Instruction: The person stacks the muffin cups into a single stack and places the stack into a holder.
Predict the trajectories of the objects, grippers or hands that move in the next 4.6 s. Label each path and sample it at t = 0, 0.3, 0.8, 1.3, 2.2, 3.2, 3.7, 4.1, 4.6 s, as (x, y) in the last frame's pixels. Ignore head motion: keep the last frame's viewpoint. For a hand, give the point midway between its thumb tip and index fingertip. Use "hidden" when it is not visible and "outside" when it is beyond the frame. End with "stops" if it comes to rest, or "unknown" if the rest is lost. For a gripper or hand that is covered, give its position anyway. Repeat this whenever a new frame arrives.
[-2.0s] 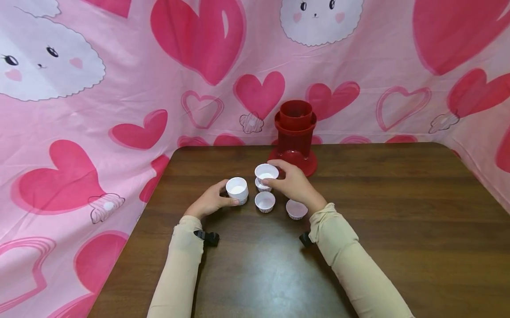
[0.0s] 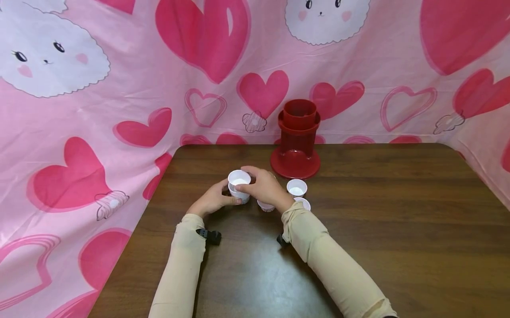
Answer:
white muffin cup: (303, 205) (303, 205) (303, 205) (303, 205) (303, 205) (302, 208) (302, 207) (301, 207) (292, 197)
right hand: (237, 179) (236, 180) (237, 184) (237, 184) (296, 177) (301, 211) (301, 210) (299, 207) (290, 198)

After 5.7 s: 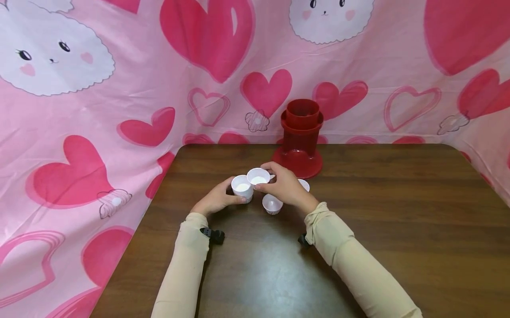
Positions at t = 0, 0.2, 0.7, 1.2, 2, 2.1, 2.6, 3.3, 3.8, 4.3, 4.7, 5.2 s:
white muffin cup: (258, 178) (256, 177) (250, 177) (244, 178) (241, 183) (241, 183) hidden hidden hidden hidden hidden hidden
white muffin cup: (304, 185) (304, 185) (304, 185) (304, 185) (304, 185) (304, 185) (304, 185) (304, 185) (298, 189) (297, 187) (296, 182) (291, 180)
right hand: (258, 178) (255, 176) (248, 176) (243, 176) (241, 182) (242, 182) (248, 177) (301, 180) (297, 190) (296, 188) (295, 182) (289, 179)

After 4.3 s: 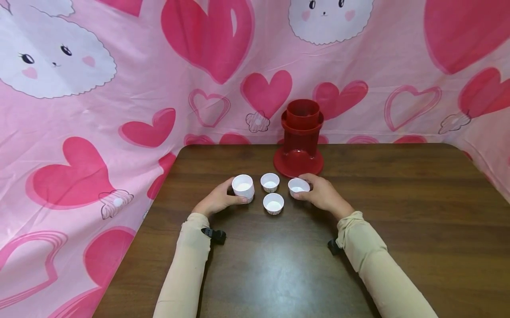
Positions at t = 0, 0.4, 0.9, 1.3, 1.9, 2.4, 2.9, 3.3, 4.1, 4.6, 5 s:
white muffin cup: (299, 187) (297, 183) (292, 180) (286, 177) (273, 175) (258, 176) (250, 176) (246, 177) (241, 180) stops
right hand: (297, 188) (296, 181) (290, 179) (283, 175) (270, 172) (255, 175) (249, 175) (243, 176) (239, 179) (240, 182) (242, 181)

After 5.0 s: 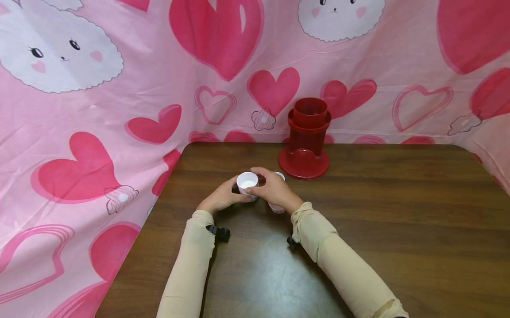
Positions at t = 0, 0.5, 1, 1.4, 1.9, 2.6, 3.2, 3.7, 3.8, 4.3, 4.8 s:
white muffin cup: (280, 177) (280, 177) (280, 177) (276, 180) (276, 179) (275, 172) (265, 167) (259, 169) (257, 171) (251, 172) (246, 173)
right hand: (248, 179) (283, 169) (279, 179) (275, 179) (275, 179) (272, 173) (263, 169) (257, 172) (255, 173) (250, 173) (245, 174)

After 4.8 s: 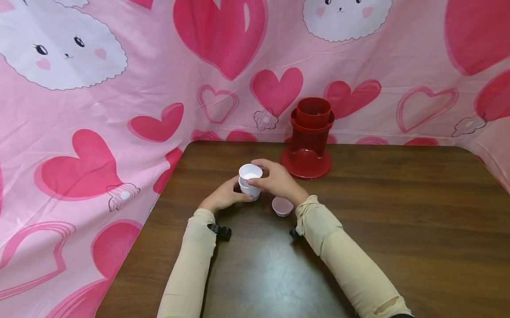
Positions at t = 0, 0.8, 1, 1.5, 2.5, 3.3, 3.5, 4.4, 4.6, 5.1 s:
white muffin cup: (282, 207) (282, 207) (282, 207) (282, 207) (282, 207) (278, 187) (277, 184) (265, 172) (263, 171) (253, 172)
right hand: (248, 174) (249, 179) (249, 180) (276, 181) (283, 209) (278, 190) (277, 187) (263, 172) (260, 172) (251, 172)

